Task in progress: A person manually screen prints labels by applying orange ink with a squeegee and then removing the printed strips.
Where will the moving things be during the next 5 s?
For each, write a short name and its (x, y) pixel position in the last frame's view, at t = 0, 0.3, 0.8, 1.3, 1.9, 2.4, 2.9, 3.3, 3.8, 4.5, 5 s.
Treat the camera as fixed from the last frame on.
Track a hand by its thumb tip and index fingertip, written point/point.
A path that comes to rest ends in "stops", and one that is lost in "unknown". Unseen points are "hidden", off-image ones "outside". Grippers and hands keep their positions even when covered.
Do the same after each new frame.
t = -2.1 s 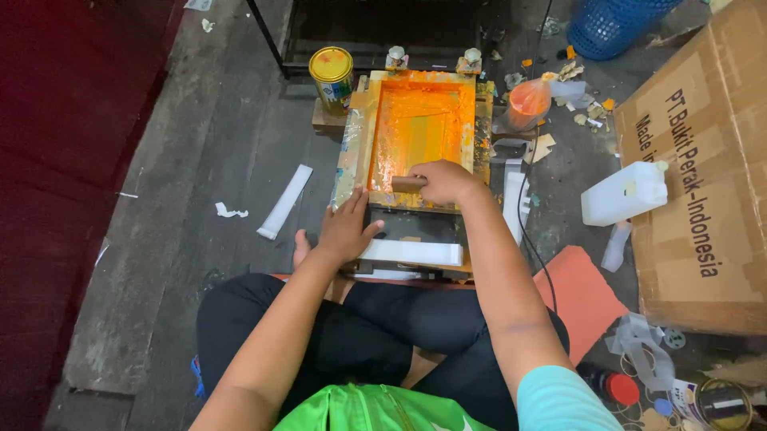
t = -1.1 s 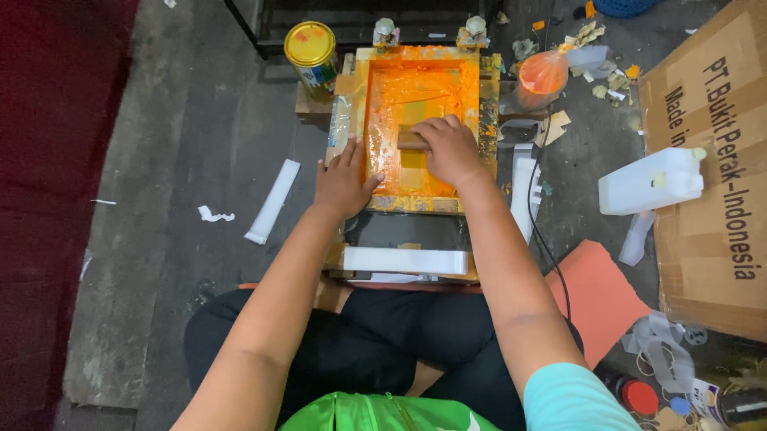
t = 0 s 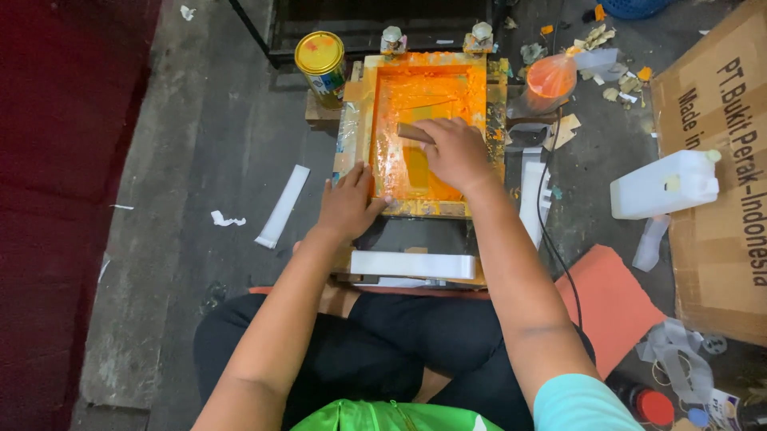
wooden squeegee: (422, 135) (427, 142) (419, 176) (419, 155) (425, 142) (414, 199) (422, 148) (423, 147) (409, 203) (467, 213) (468, 207)
left hand: (390, 198)/(368, 169) (393, 178)/(370, 149) (398, 249)/(367, 196) (393, 225)/(364, 192) (396, 188)/(368, 150) (385, 234)/(360, 200) (384, 211)/(363, 185) (387, 183)/(365, 156) (371, 217)/(357, 185) (342, 241)/(340, 218) (342, 231)/(337, 212)
right hand: (425, 145)/(413, 128) (433, 153)/(417, 138) (422, 187)/(409, 171) (420, 167)/(406, 151) (434, 154)/(415, 135) (418, 210)/(402, 195) (429, 159)/(408, 139) (428, 159)/(410, 141) (416, 211)/(398, 195) (476, 223)/(459, 201) (468, 224)/(458, 194)

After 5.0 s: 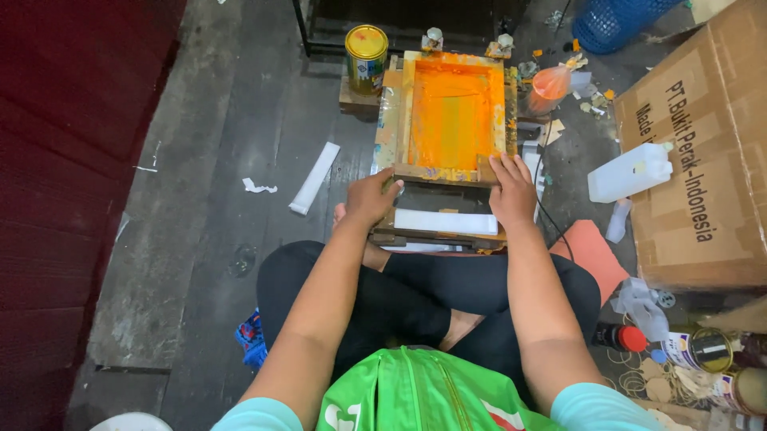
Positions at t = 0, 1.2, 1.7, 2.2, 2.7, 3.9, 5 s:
wooden squeegee: (500, 170) (502, 159) (510, 155) (530, 124) (531, 126) (501, 157) (503, 153)
wooden printing screen with orange ink: (453, 117) (455, 114) (458, 112) (464, 95) (468, 95) (457, 111) (467, 101)
translucent white plastic strip: hidden hidden hidden (465, 166) (459, 172) (436, 178) (481, 177)
left hand: (400, 182)/(391, 170) (414, 180)/(397, 167) (410, 186)/(395, 170) (447, 184)/(448, 171) (433, 185)/(434, 182) (398, 171)/(397, 167) (419, 172)/(419, 173)
right hand: (499, 185)/(493, 159) (469, 183)/(476, 150) (471, 177)/(486, 143) (483, 153)/(509, 131) (485, 152)/(513, 129) (471, 183)/(480, 152) (444, 175)/(439, 157)

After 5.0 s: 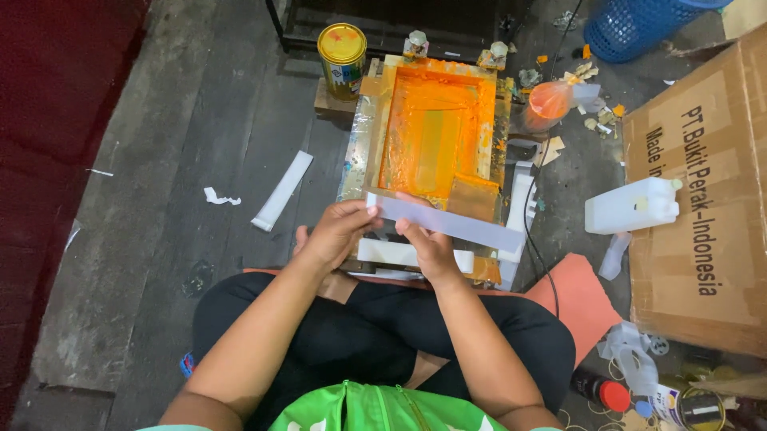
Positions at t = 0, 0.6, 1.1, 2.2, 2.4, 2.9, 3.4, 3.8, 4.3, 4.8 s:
translucent white plastic strip: (446, 223) (448, 226) (435, 222) (373, 195) (365, 193) (357, 192) (346, 203) (339, 211) (355, 206) (382, 194)
left hand: (376, 210)/(378, 210) (394, 224)/(395, 223) (375, 207)/(372, 211) (311, 183)/(320, 189) (303, 180)/(310, 185) (328, 184)/(348, 171) (390, 218)/(393, 208) (397, 224)/(391, 213) (388, 208)/(379, 201) (353, 189)/(358, 189)
right hand: (399, 221)/(399, 196) (404, 215)/(398, 205) (408, 213)/(405, 198) (418, 206)/(416, 186) (420, 207)/(417, 188) (416, 213)/(409, 193) (407, 219)/(399, 201) (401, 223)/(391, 205) (416, 216)/(407, 200) (441, 209)/(437, 192)

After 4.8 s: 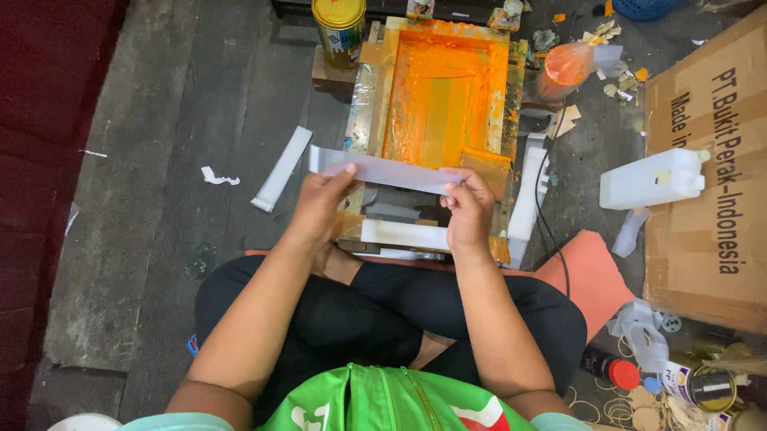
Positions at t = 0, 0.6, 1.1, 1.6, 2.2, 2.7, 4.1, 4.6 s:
translucent white plastic strip: (386, 171) (391, 166) (392, 162) (400, 168) (402, 171) (407, 171) (446, 207) (449, 207)
left hand: (354, 167)/(360, 166) (332, 160)/(329, 151) (330, 160)/(326, 155) (336, 162)/(328, 164) (325, 179)/(339, 162) (341, 170)/(342, 153) (399, 204)/(393, 193) (398, 204)/(392, 193)
right hand: (449, 186)/(445, 168) (455, 182)/(453, 166) (454, 182)/(451, 170) (463, 182)/(458, 174) (467, 180)/(465, 169) (466, 177)/(479, 160) (402, 202)/(395, 186) (402, 201)/(394, 185)

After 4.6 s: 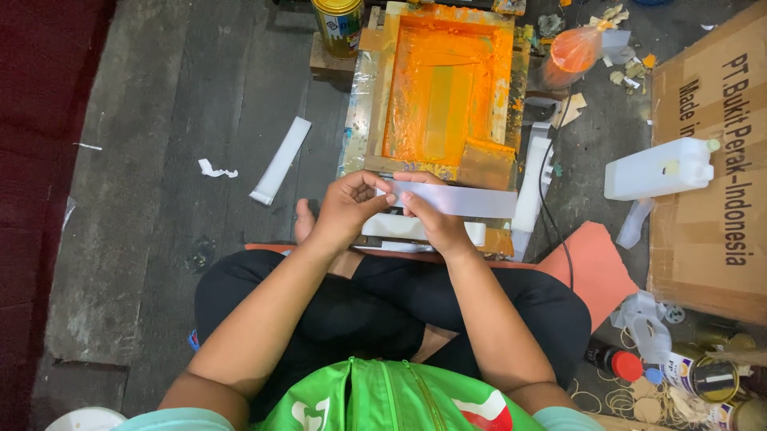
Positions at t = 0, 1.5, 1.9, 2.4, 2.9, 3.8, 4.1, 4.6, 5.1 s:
translucent white plastic strip: (452, 200) (401, 176) (381, 169) (366, 163) (355, 159) (365, 184) (357, 182) (355, 181) (357, 174)
left hand: (399, 197)/(393, 186) (338, 164)/(317, 155) (317, 156)/(295, 144) (302, 150)/(278, 140) (293, 142)/(297, 125) (396, 195)/(388, 178) (396, 193)/(386, 176) (394, 191)/(376, 171) (381, 175)/(380, 166)
right hand: (403, 194)/(395, 177) (429, 181)/(417, 160) (428, 183)/(418, 161) (427, 181)/(417, 158) (426, 182)/(418, 163) (402, 196)/(395, 180) (400, 198)/(392, 179) (402, 195)/(393, 174) (407, 189)/(401, 168)

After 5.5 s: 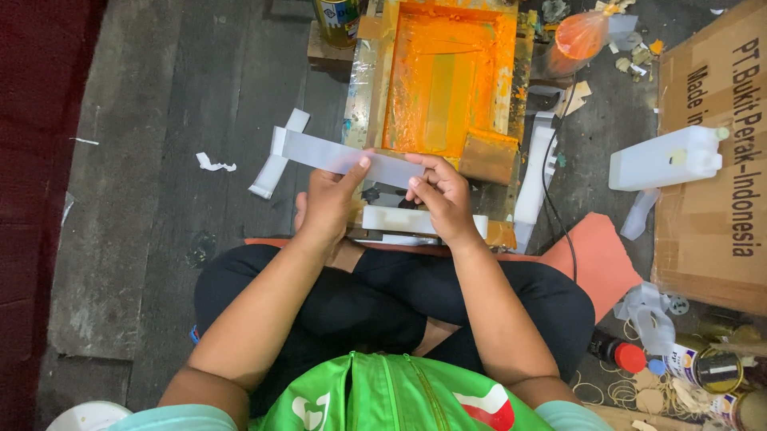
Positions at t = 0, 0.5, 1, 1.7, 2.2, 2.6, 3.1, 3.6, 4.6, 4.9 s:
translucent white plastic strip: (348, 159) (346, 154) (355, 156) (322, 174) (296, 147) (276, 143) (271, 153) stops
left hand: (367, 160)/(366, 151) (337, 144)/(337, 134) (308, 137)/(306, 128) (274, 185)/(274, 179) (263, 173)/(275, 171) (256, 172)/(259, 172) (264, 180)/(245, 177) (255, 190)/(246, 177) stops
right hand: (413, 179)/(406, 158) (415, 177)/(410, 152) (422, 174)/(422, 149) (377, 172)/(378, 162) (323, 119)/(315, 109) (297, 101)/(286, 99) (288, 120)/(284, 120) (297, 126)/(293, 122) (296, 121)/(288, 111) (298, 122)/(289, 112)

